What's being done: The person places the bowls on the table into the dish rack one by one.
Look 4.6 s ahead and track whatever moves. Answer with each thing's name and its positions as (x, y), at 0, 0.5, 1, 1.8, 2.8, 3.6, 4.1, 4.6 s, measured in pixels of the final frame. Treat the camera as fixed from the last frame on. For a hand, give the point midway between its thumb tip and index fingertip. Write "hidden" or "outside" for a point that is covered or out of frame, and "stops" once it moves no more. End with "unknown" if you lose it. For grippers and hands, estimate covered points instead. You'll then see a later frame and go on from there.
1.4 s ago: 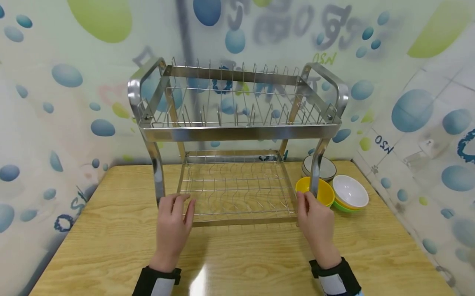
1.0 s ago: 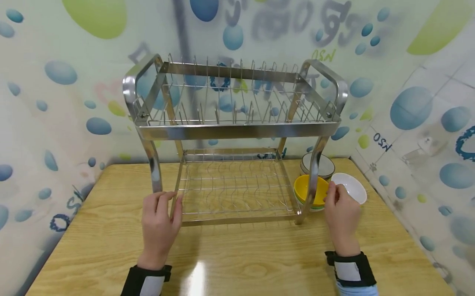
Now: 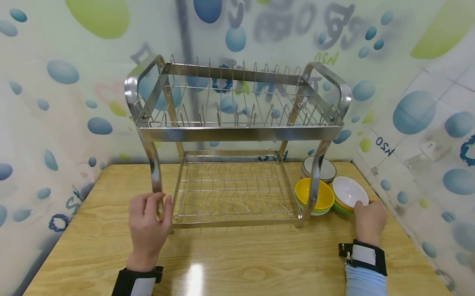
white bowl: (350, 192) (349, 191) (350, 192) (352, 192) (365, 187) (341, 195) (302, 202) (270, 207)
left hand: (161, 197) (164, 197) (166, 199) (178, 199) (201, 189) (210, 186) (217, 188) (224, 191)
right hand: (363, 205) (360, 209) (364, 207) (371, 195) (388, 187) (362, 186) (317, 189) (282, 194)

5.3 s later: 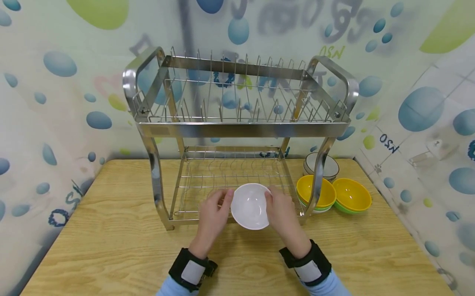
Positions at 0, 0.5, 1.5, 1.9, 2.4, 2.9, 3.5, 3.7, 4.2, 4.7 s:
white bowl: (251, 206) (244, 205) (235, 198) (231, 196) (229, 195) (227, 195) (223, 188) (220, 177) (221, 158) (214, 152)
left hand: (229, 191) (226, 189) (216, 187) (211, 184) (209, 185) (207, 184) (203, 178) (200, 167) (206, 144) (205, 138)
right hand: (261, 191) (255, 189) (274, 185) (295, 193) (311, 201) (303, 200) stops

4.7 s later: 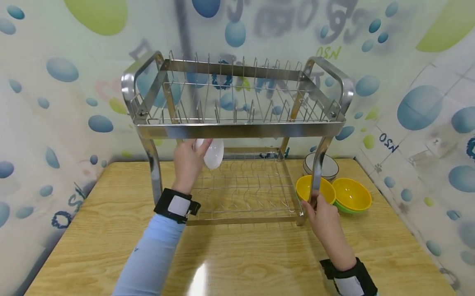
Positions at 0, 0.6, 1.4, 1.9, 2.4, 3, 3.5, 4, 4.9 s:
white bowl: (213, 153) (204, 150) (206, 157) (208, 159) (207, 159) (207, 160) (207, 159) (203, 160) (203, 160)
left hand: (204, 140) (203, 140) (203, 147) (205, 153) (205, 157) (203, 156) (199, 149) (213, 154) (217, 174)
right hand: (302, 200) (302, 200) (302, 201) (302, 200) (302, 200) (302, 201) (302, 200) (302, 196) (336, 175)

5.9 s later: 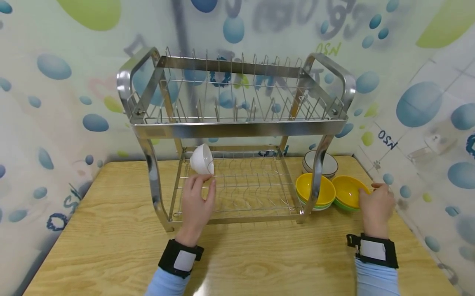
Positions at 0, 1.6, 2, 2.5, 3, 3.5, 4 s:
yellow bowl: (349, 191) hidden (352, 191) (353, 191) (357, 189) (365, 186) (362, 187)
left hand: (209, 180) (192, 183) (191, 183) (193, 183) (195, 180) (200, 178) (209, 177)

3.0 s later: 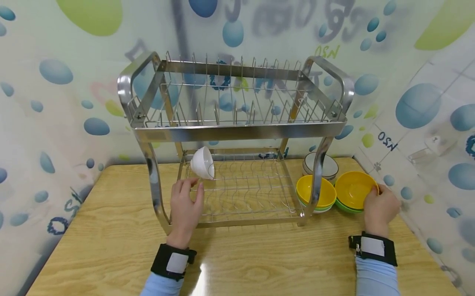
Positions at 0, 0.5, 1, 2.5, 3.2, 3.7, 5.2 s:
yellow bowl: (356, 190) (363, 187) (360, 188) (292, 199) (259, 200) (246, 199) (237, 193)
left hand: (196, 183) (201, 180) (209, 180) (225, 182) (227, 183) (229, 183) (220, 181)
right hand: (374, 186) (384, 186) (381, 184) (304, 188) (269, 188) (254, 185) (270, 180)

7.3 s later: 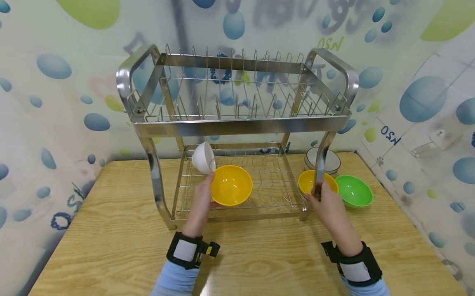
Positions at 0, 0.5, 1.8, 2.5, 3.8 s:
yellow bowl: (231, 185) (227, 183) (223, 148) (226, 144) (229, 149)
left hand: (213, 174) (208, 173) (220, 137) (226, 142) (228, 146)

